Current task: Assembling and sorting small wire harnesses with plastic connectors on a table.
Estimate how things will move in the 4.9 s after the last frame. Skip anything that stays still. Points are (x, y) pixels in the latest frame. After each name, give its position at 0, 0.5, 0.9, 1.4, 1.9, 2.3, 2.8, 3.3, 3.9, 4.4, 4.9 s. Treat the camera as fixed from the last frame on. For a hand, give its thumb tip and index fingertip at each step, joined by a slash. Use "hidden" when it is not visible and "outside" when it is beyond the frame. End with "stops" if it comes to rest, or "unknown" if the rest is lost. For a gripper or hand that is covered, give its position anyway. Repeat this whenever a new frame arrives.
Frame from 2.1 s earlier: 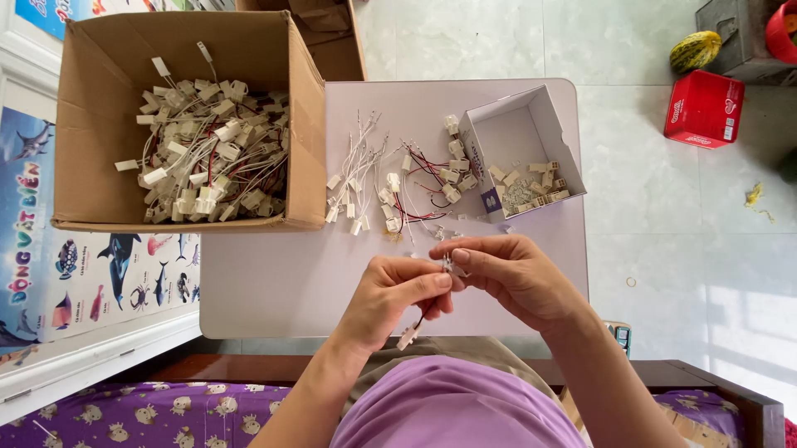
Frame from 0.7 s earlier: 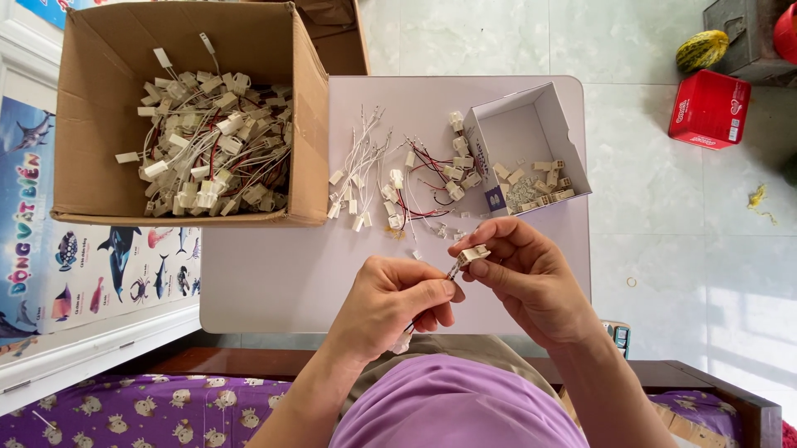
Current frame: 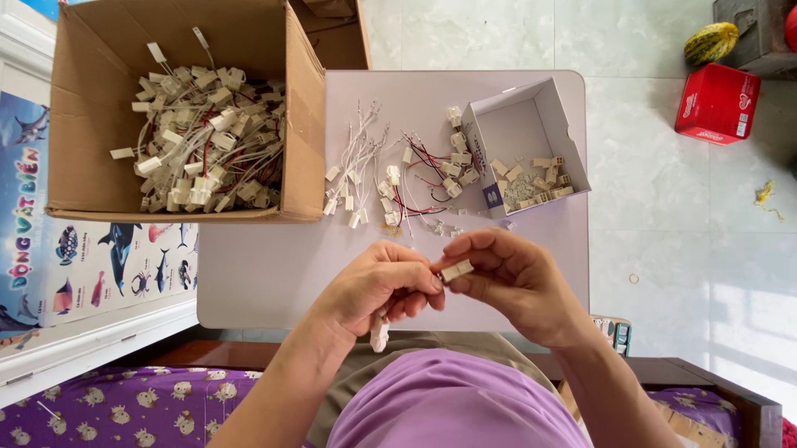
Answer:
red and black wire with white plug: (384, 326) (441, 270) (443, 276) (449, 297) (426, 274) (447, 265) (439, 287) (433, 305) (459, 327) (445, 341) (476, 297)
beige connector housing: (457, 270) (453, 267) (450, 276) (470, 286) (451, 268) (456, 263) (452, 271) (443, 279) (444, 287) (462, 277) (482, 265)
white wire with white plug: hidden hidden hidden hidden hidden hidden hidden (357, 214) (395, 234) (398, 255) (415, 299)
left hand: (431, 280)/(436, 294) (434, 273)/(438, 289) (436, 279)/(441, 298) (404, 255)/(401, 254) (441, 272)/(434, 262) (452, 272)/(446, 257) (452, 282)/(449, 271) (356, 226)/(350, 227) (364, 209)/(386, 216) (386, 206)/(396, 206) (432, 259)/(444, 272)
right hand: (460, 279)/(449, 255) (465, 262)/(451, 257) (458, 269)/(444, 271) (473, 274)/(464, 281) (462, 258)/(452, 260) (475, 255)/(469, 256) (464, 262)/(461, 268) (438, 254)/(430, 274) (419, 264)/(405, 283) (415, 295)/(409, 307) (464, 235)/(448, 234)

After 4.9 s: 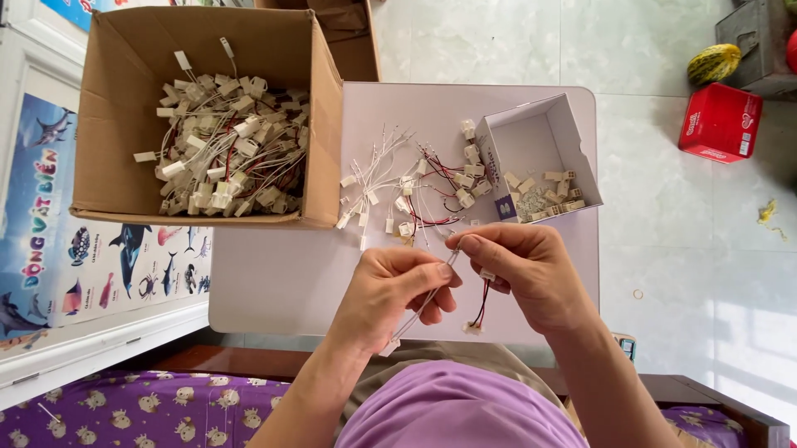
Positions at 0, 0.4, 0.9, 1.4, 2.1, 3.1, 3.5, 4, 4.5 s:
red and black wire with white plug: (482, 305) (470, 302) (458, 276) hidden hidden (463, 289) (460, 288) (450, 309) hidden
beige connector housing: (488, 274) (481, 276) (472, 262) (459, 270) (451, 272) (477, 272) (477, 266) hidden hidden
white wire with white plug: (421, 305) (445, 246) (454, 270) (452, 276) (445, 271) (440, 288) (438, 286) hidden hidden
left hand: (440, 266)/(451, 279) (437, 257)/(449, 261) (449, 276)/(446, 290) (447, 282)/(439, 297) (446, 282)/(442, 288) (456, 233)/(451, 232) (468, 260)/(473, 245) (472, 269)/(475, 252) (248, 134)/(226, 106)
right hand: (472, 243)/(455, 241) (470, 242)/(455, 246) (482, 231)/(468, 247) (459, 248)/(454, 244) (458, 262)/(452, 263) (479, 255)/(469, 256) (486, 250)/(472, 259) (489, 249)/(485, 258) (510, 297)/(528, 274)

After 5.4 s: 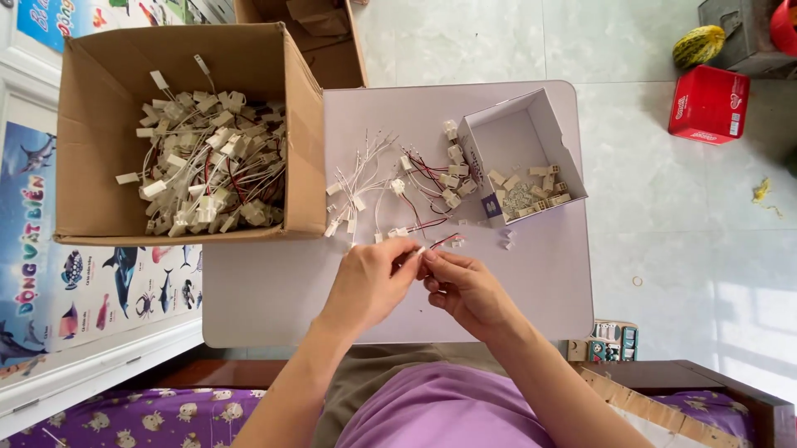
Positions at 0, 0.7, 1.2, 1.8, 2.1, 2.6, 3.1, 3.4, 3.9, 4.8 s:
red and black wire with white plug: (430, 246) (439, 273) (422, 312) (426, 303) (408, 301) (419, 308) (415, 313) (410, 339) (407, 334) (444, 296)
left hand: (420, 257)/(420, 253) (435, 260)/(445, 261) (449, 273)/(458, 280) (439, 277)/(454, 288) (425, 273)/(434, 290) (437, 281)/(446, 298) (428, 288)/(440, 304) (433, 296)/(438, 313) (434, 294)/(437, 310) (437, 293)/(444, 316)
right hand: (433, 254)/(418, 262) (450, 283)/(431, 290) (465, 256)/(454, 259) (462, 257)/(455, 266) (475, 271)/(448, 231) (463, 278)/(457, 273) (474, 273)/(458, 244) (484, 280)/(480, 247) (481, 287)/(478, 241) (468, 287)/(464, 251)

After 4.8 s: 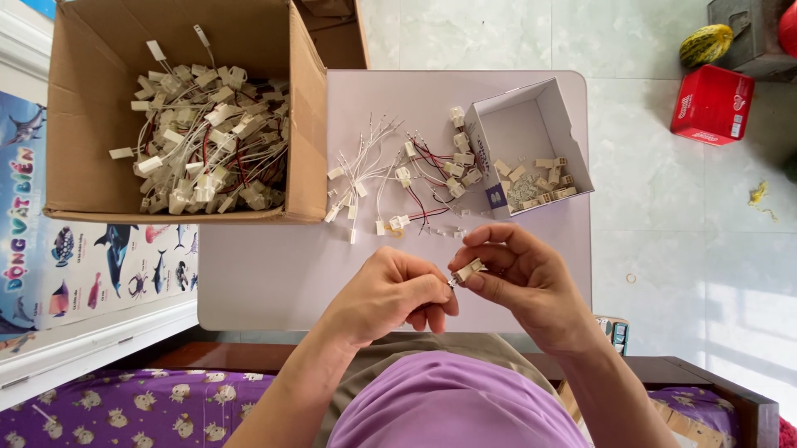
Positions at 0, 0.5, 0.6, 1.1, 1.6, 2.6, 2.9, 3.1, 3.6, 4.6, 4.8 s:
beige connector housing: (470, 270) (468, 268) (465, 270) (457, 271) (485, 285) (468, 263) (475, 265) (468, 265) (462, 268) (415, 288) (415, 301)
red and black wire with white plug: (450, 285) (449, 274) (446, 273) (441, 273) (457, 287) (454, 268) hidden hidden hidden (410, 306) (414, 321)
white wire with white plug: hidden hidden hidden hidden hidden hidden hidden hidden hidden (390, 230) (393, 266)
left hand: (443, 282)/(449, 305) (443, 278)/(452, 292) (443, 276)/(447, 292) (437, 276)/(437, 293) (438, 232)/(439, 229) (459, 272)/(466, 253) (468, 277)/(472, 254) (468, 275)/(470, 252) (462, 278)/(464, 257) (394, 256)/(402, 256) (388, 250)/(393, 253)
right hand: (474, 277)/(471, 241) (476, 273)/(471, 238) (470, 274)/(470, 240) (457, 278)/(454, 242) (486, 284)/(477, 275) (484, 251)/(482, 254) (488, 248)/(494, 257) (480, 249)/(485, 257) (475, 252)/(478, 262) (401, 264)/(397, 271) (400, 280)/(398, 293)

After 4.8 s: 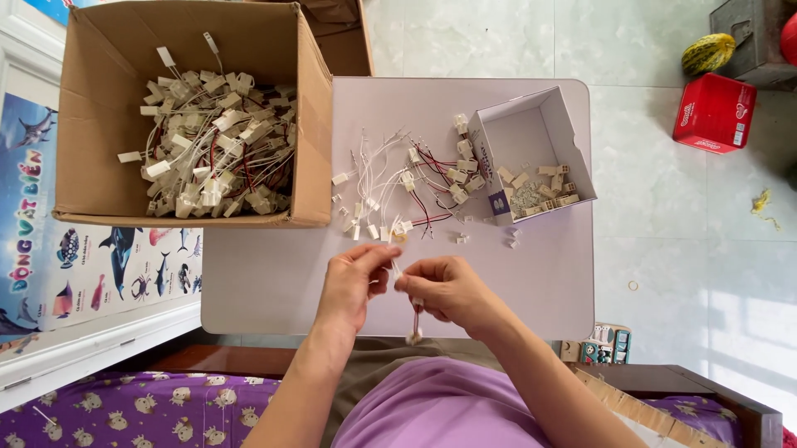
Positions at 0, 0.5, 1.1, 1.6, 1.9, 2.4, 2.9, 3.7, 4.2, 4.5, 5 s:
beige connector housing: (417, 301) (468, 263) (476, 260) (473, 263) (476, 266) (478, 253) (467, 258) (459, 247) (462, 255) (458, 252) (474, 286)
red and black wire with white plug: (416, 321) (463, 288) (474, 286) (465, 284) (463, 289) (463, 275) (457, 263) hidden hidden hidden hidden
white wire with white plug: (395, 266) (417, 303) (436, 255) (443, 247) (448, 250) (454, 270) (401, 361) (450, 254) (453, 262) (434, 271) (431, 310)
left hand: (390, 251)/(395, 253) (427, 269)/(436, 273) (431, 269)/(427, 264) (436, 254)/(440, 259) (438, 258)/(442, 260) (447, 274)/(444, 282) (460, 269)/(455, 283) (444, 261)/(445, 268) (453, 269)/(450, 272) (455, 261)/(442, 266) (444, 265)/(444, 269)
right hand: (402, 281)/(400, 293) (458, 232)/(436, 235) (466, 229)/(449, 238) (466, 233)/(454, 234) (469, 234)/(452, 237) (483, 222)/(461, 230) (474, 228)/(468, 222) (475, 234)/(459, 222) (476, 236)/(460, 226) (469, 237)/(459, 233) (490, 263)/(474, 266)

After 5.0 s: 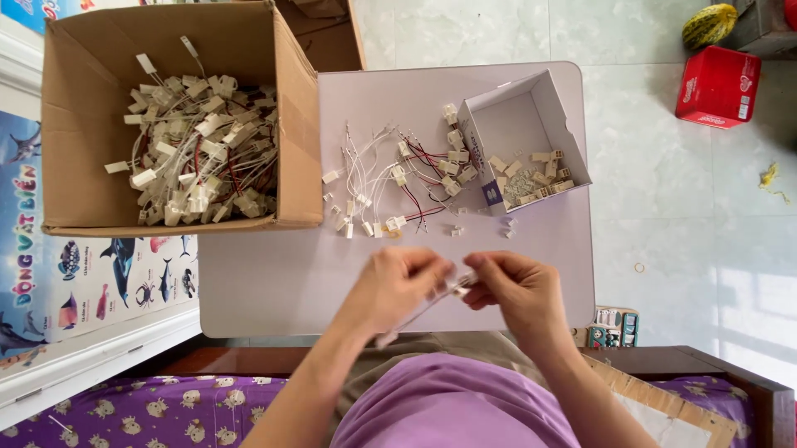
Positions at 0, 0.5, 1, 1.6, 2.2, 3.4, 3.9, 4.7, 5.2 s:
beige connector housing: (466, 283) (490, 268) (471, 275) (461, 258) (262, 161) stops
white wire with white plug: (421, 310) (452, 285) (435, 316) (337, 235) (207, 126) stops
red and black wire with white plug: (411, 197) (411, 197) (411, 197) (411, 197) (411, 197) (378, 163) (326, 143) (401, 247) (415, 262)
few beige connector housings: hidden hidden hidden hidden hidden hidden (519, 155) (434, 256) hidden
left hand: (436, 262)/(437, 266) (461, 238)/(454, 237) (455, 258)/(455, 244) (456, 267)/(458, 255) (381, 183)/(388, 178) (377, 171)/(376, 163) (343, 157)/(338, 156) (397, 242)/(405, 248) (405, 232)/(414, 231)
right hand: (482, 259)/(467, 262) (490, 249)/(478, 249) (469, 252)/(456, 258) (473, 241)/(469, 256) (508, 168)/(500, 146) (511, 201)/(486, 177) (518, 176)/(510, 148) (431, 248)/(419, 239) (426, 292)/(416, 285)

